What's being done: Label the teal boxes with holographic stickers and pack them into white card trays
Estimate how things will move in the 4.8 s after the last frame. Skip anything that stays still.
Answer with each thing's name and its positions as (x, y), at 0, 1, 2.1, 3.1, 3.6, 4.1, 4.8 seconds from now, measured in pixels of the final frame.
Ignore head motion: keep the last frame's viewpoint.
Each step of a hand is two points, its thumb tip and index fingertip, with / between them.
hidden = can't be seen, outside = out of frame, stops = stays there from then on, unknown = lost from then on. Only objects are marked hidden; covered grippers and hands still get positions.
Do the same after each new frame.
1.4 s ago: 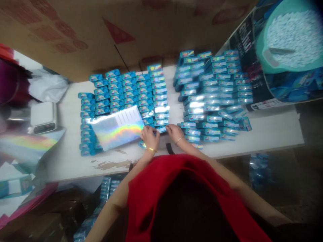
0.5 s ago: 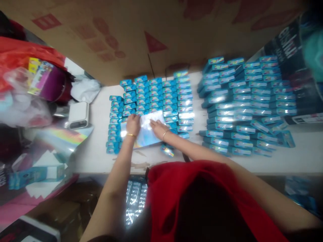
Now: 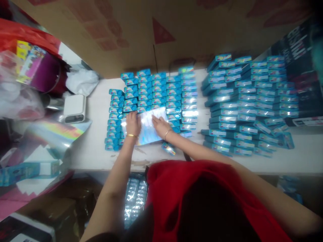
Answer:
holographic sticker: hidden (149, 137) (182, 144) hidden hidden hidden hidden
left hand: (140, 117)/(140, 114) (146, 138)/(141, 140) (175, 142)/(174, 144) (182, 144)/(193, 130) (191, 137)/(199, 126) (205, 135)/(214, 125) (189, 110)/(197, 101)
right hand: (158, 126)/(151, 120) (162, 129)/(157, 129) (188, 144)/(189, 148) (191, 100)/(195, 88) (181, 77)/(181, 69) (188, 77)/(190, 68) (203, 116)/(202, 114)

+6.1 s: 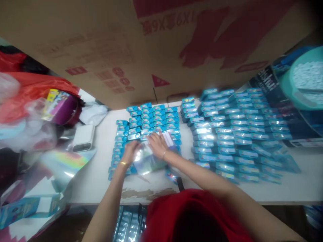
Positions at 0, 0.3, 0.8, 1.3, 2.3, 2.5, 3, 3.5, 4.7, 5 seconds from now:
holographic sticker sheet: (152, 154) (158, 147) stops
holographic sticker: hidden hidden (150, 145) (160, 124) (174, 104) (172, 109) stops
left hand: (141, 144)/(142, 147) (149, 137)/(151, 134) (148, 143)/(148, 143) (155, 123)/(151, 125) (170, 108)/(169, 108) (169, 108)/(163, 103) (152, 125)/(152, 121) (148, 138)/(151, 136) (169, 111)/(169, 113) (170, 113)/(170, 114)
right hand: (148, 143)/(146, 139) (154, 132)/(154, 134) (153, 132)/(154, 132) (164, 122)/(166, 126) (179, 106)/(178, 101) (179, 108)/(177, 108) (164, 123)/(162, 120) (153, 132)/(154, 135) (181, 108)/(181, 110) (182, 110)/(181, 112)

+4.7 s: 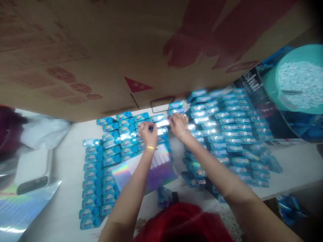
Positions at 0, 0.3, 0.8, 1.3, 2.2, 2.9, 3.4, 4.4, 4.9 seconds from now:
holographic sticker: hidden hidden hidden hidden (125, 174) (164, 130) stops
left hand: (155, 125)/(155, 127) (156, 125)/(157, 126) (157, 125)/(150, 120) (122, 167)/(125, 165) (113, 184)/(108, 185) (158, 132)/(158, 133) (158, 133)/(151, 128) (120, 175)/(123, 168) (115, 208)/(113, 206)
right hand: (170, 120)/(170, 122) (170, 120)/(169, 122) (170, 127)/(168, 129) (132, 163)/(132, 159) (136, 166)/(132, 169) (172, 128)/(171, 130) (171, 131)/(169, 131) (133, 170)/(131, 166) (130, 170)/(128, 170)

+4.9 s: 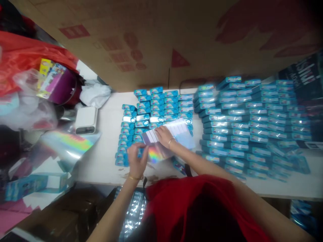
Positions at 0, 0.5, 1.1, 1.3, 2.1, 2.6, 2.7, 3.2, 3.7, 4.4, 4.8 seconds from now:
holographic sticker sheet: (168, 141) (164, 141) (164, 141) (164, 141) (166, 140) (167, 139) (166, 139) (167, 140) (164, 141) (161, 141) (161, 141)
holographic sticker: (148, 146) (179, 122) (189, 112) (190, 113) (187, 115) stops
holographic sticker: hidden hidden hidden hidden hidden hidden hidden hidden (145, 153) (194, 122) (191, 119)
left hand: (147, 147)/(146, 146) (173, 122)/(170, 124) (184, 113)/(184, 115) (184, 113)/(178, 109) (140, 140)/(140, 138) (142, 143)/(144, 141) (142, 144)/(143, 142) (141, 143)/(143, 140) (141, 157)/(139, 156) (188, 123)/(186, 124) (185, 121)/(184, 122)
right hand: (156, 131)/(154, 132) (186, 122)/(185, 127) (197, 112)/(194, 114) (196, 114)/(195, 110) (154, 142)/(149, 139) (155, 141)/(148, 137) (155, 141)/(148, 137) (155, 141)/(148, 137) (152, 139)/(149, 137) (201, 122)/(200, 126) (196, 119)/(194, 121)

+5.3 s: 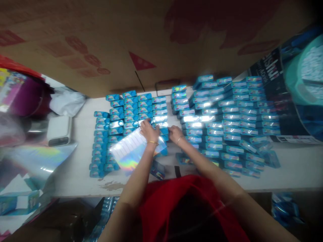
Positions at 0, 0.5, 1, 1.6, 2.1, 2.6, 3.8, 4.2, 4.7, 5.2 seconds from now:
holographic sticker sheet: (138, 148) (136, 151) (134, 182) (115, 236) outside (83, 222) (118, 148) stops
holographic sticker: hidden hidden hidden hidden hidden hidden hidden (124, 125) (149, 134) (163, 131)
left hand: (158, 125)/(151, 120) (123, 167)/(117, 166) (100, 210)/(80, 192) outside outside unknown
right hand: (171, 131)/(166, 129) (152, 145)/(152, 140) (160, 182)/(156, 162) outside/(139, 211) outside (112, 193)/(120, 194) (135, 120)/(134, 125) (135, 120)/(135, 124) (151, 134)/(153, 137) (171, 131)/(170, 134)

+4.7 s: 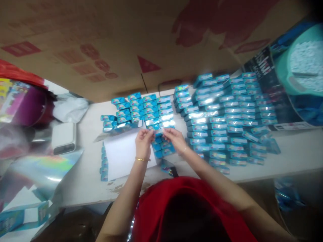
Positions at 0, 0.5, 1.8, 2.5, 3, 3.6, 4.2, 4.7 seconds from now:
holographic sticker sheet: (129, 152) (129, 152) (128, 153) (129, 150) (129, 151) (129, 151) (129, 151) (130, 158)
holographic sticker: (159, 132) (170, 128) hidden (169, 130) (169, 130) (169, 130) (169, 130) hidden
holographic sticker: hidden hidden hidden hidden (158, 142) (173, 135) (171, 136) hidden
left hand: (153, 131)/(149, 133) (166, 130)/(166, 131) (136, 131)/(134, 130) (137, 136)/(137, 136) (153, 142)/(149, 145) (168, 136)/(167, 138) (163, 133)/(160, 131) (132, 136)/(131, 133)
right hand: (163, 131)/(164, 134) (179, 127)/(178, 130) (147, 128)/(148, 123) (142, 125)/(143, 129) (165, 138)/(163, 143) (179, 133)/(179, 136) (180, 138)/(175, 133) (140, 127)/(144, 117)

